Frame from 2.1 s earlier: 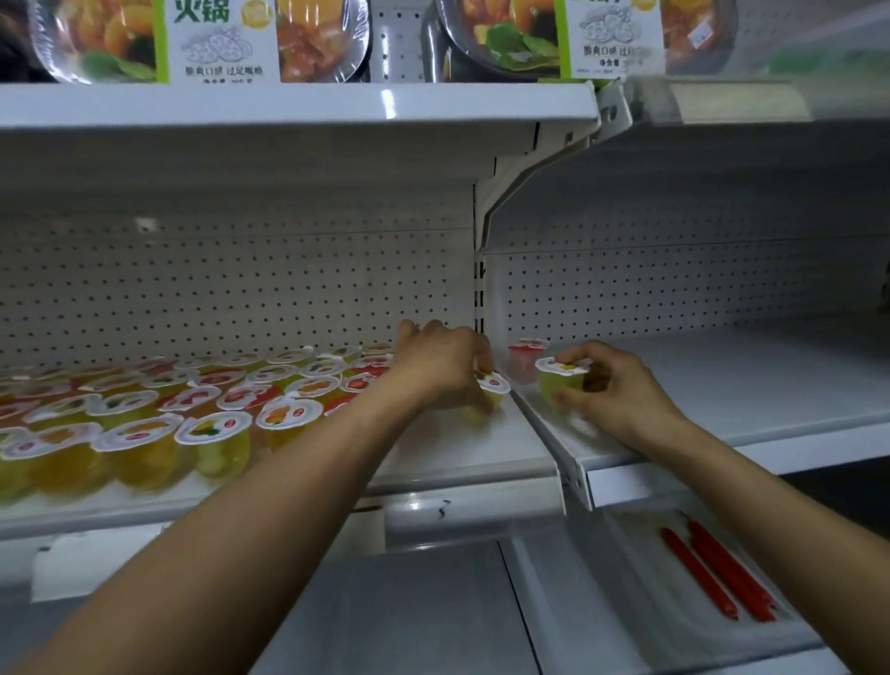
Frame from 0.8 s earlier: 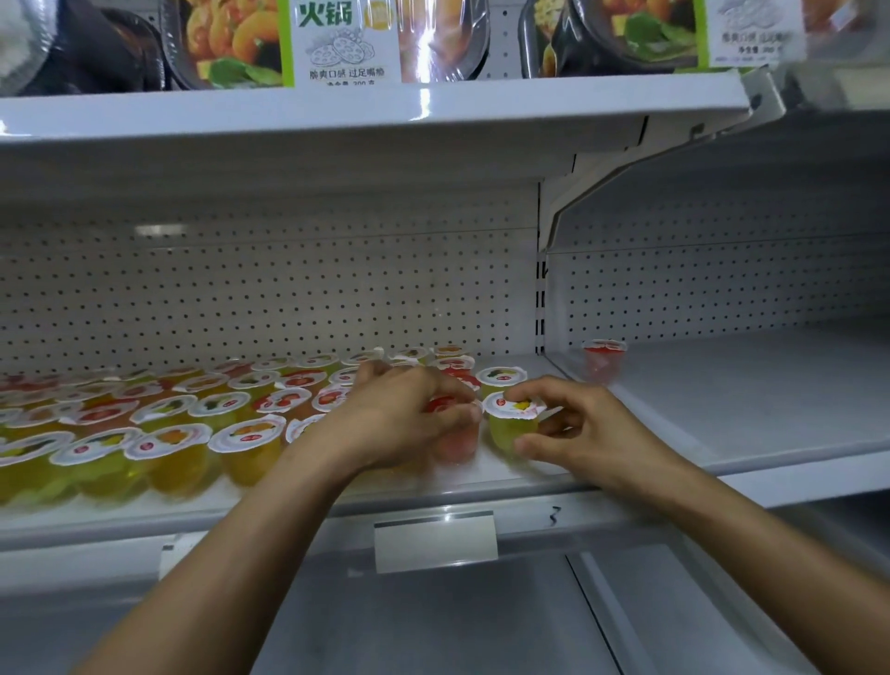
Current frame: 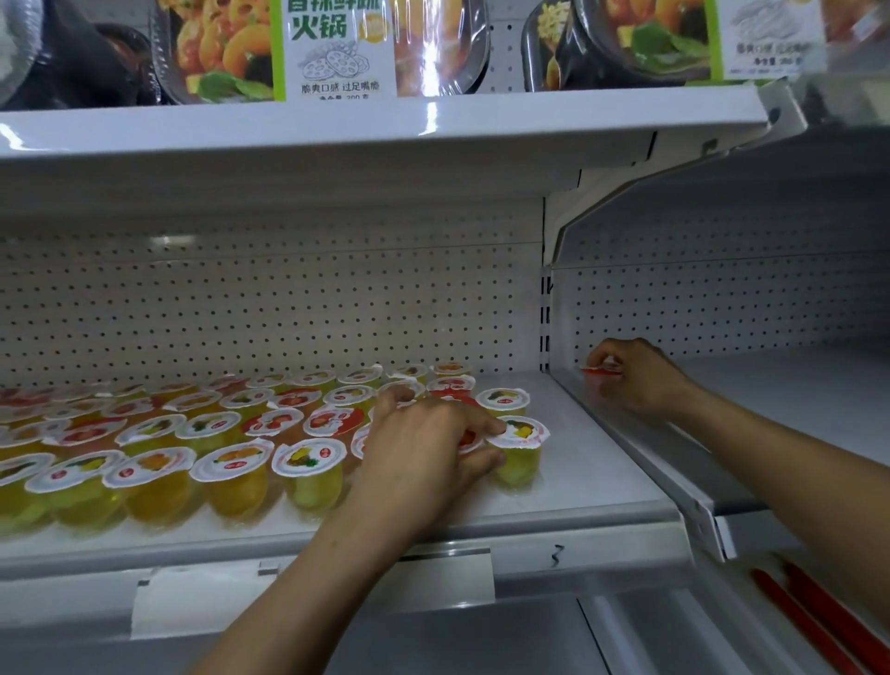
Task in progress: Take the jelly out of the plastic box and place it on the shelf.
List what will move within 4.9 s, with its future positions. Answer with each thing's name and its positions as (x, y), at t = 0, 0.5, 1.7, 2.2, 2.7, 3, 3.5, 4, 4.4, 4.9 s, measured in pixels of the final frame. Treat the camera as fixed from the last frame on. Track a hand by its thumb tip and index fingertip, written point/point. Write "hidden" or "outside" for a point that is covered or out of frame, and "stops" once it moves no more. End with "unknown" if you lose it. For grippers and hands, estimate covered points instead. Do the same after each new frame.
red jelly cup: (602, 381) (518, 387) (494, 382) (494, 382) (494, 382) (494, 382) (494, 382) hidden hidden hidden
red jelly cup: (467, 445) (469, 445) (457, 453) (461, 456) (450, 464) (457, 464) stops
left hand: (511, 440)/(508, 410) (509, 440)/(503, 409) (448, 479)/(449, 442) (447, 466)/(444, 453) (385, 517)/(386, 452) (385, 486)/(389, 453) (336, 502)/(326, 427) (310, 500)/(316, 458) (231, 513)/(233, 431) (231, 497)/(238, 432)
right hand: (597, 387)/(589, 373) (508, 401)/(514, 381) (496, 469)/(490, 418) (498, 474)/(494, 425) (443, 488)/(444, 424) (447, 477)/(457, 442) (405, 480)/(417, 419) (360, 490)/(369, 449) (313, 497)/(336, 425) (293, 495)/(291, 441)

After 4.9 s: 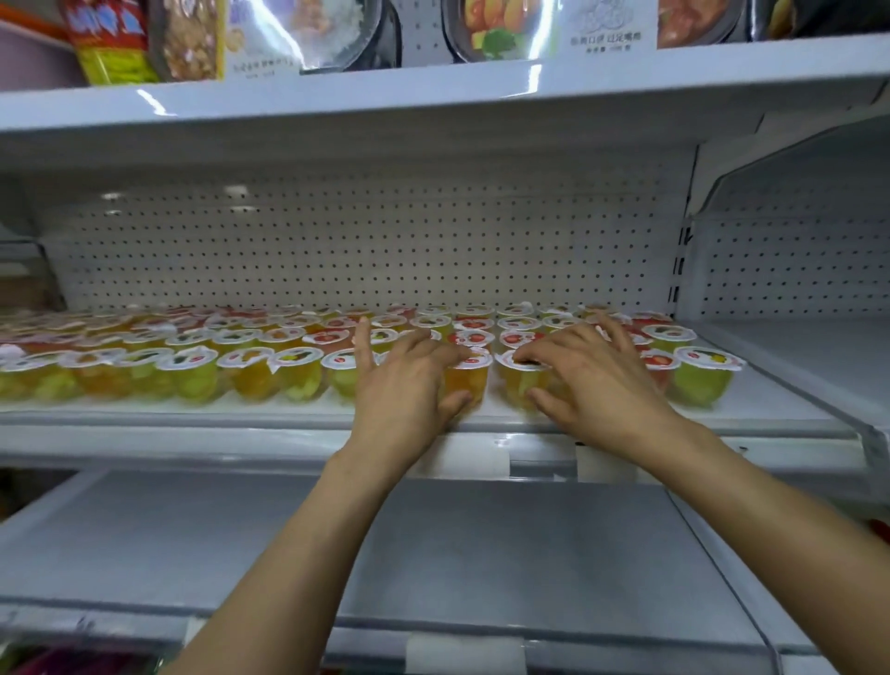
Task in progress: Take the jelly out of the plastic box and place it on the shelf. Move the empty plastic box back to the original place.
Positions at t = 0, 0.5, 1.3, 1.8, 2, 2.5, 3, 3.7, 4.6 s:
left hand: (471, 386)/(470, 339) (312, 387)/(313, 354) (312, 393)/(303, 313) (292, 384)/(290, 333) (253, 397)/(241, 336) (220, 383)/(205, 311) (154, 383)/(152, 341) (148, 375)/(150, 338) outside
right hand: (523, 388)/(512, 349) (395, 384)/(411, 347) (339, 378)/(368, 331) (322, 382)/(332, 343) (264, 382)/(298, 334) (254, 384)/(269, 336) (153, 381)/(169, 336) (164, 386)/(178, 340) outside

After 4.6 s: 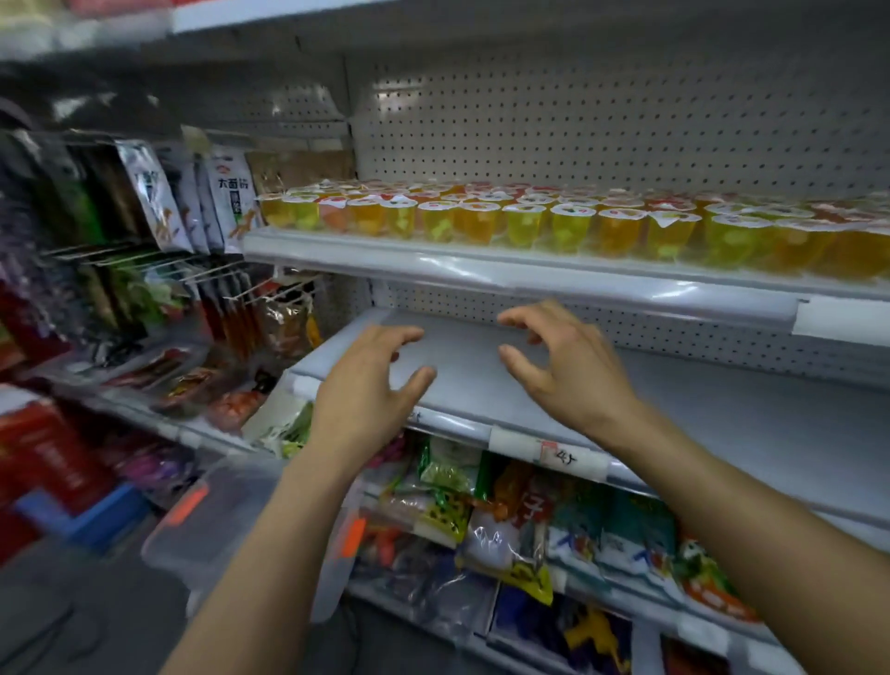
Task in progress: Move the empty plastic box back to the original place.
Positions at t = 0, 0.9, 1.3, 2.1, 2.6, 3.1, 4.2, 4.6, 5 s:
clear plastic box with orange latches: (243, 536) (230, 499) (259, 519) (90, 510) outside outside hidden hidden hidden
left hand: (431, 366)/(420, 326) (204, 529)/(181, 529) (243, 553)/(228, 575) (69, 567)/(57, 586) outside outside unknown
right hand: (501, 348)/(498, 318) (309, 482)/(322, 468) (340, 527)/(352, 521) (185, 486)/(194, 475) outside outside unknown

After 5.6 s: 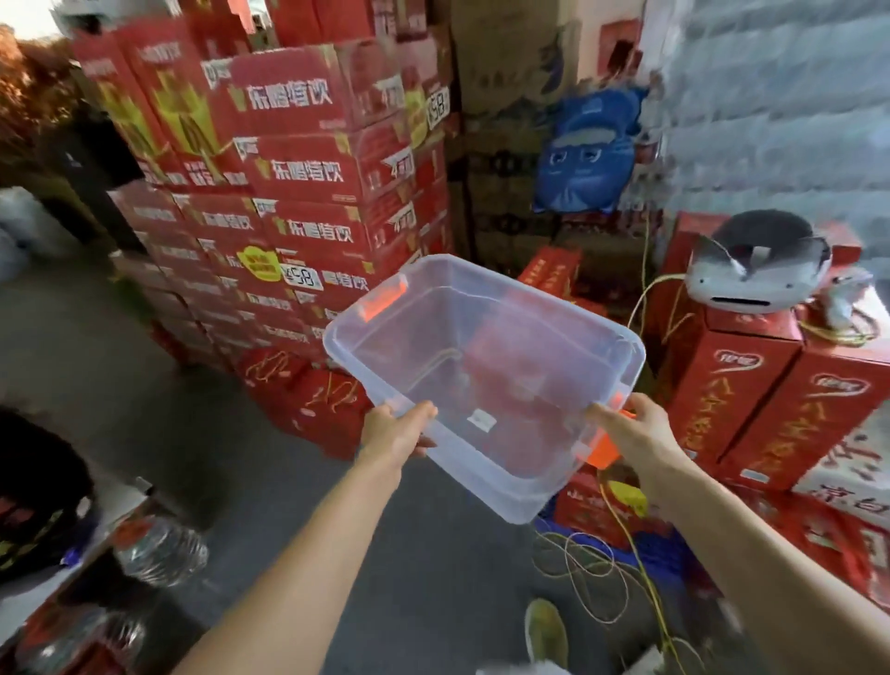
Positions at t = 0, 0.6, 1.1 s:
clear plastic box with orange latches: (483, 379) (528, 292) (527, 288)
left hand: (430, 407)/(417, 410) (497, 319)/(487, 317) (491, 314)/(477, 323)
right hand: (583, 409)/(596, 404) (585, 316)/(592, 316) (591, 305)/(602, 305)

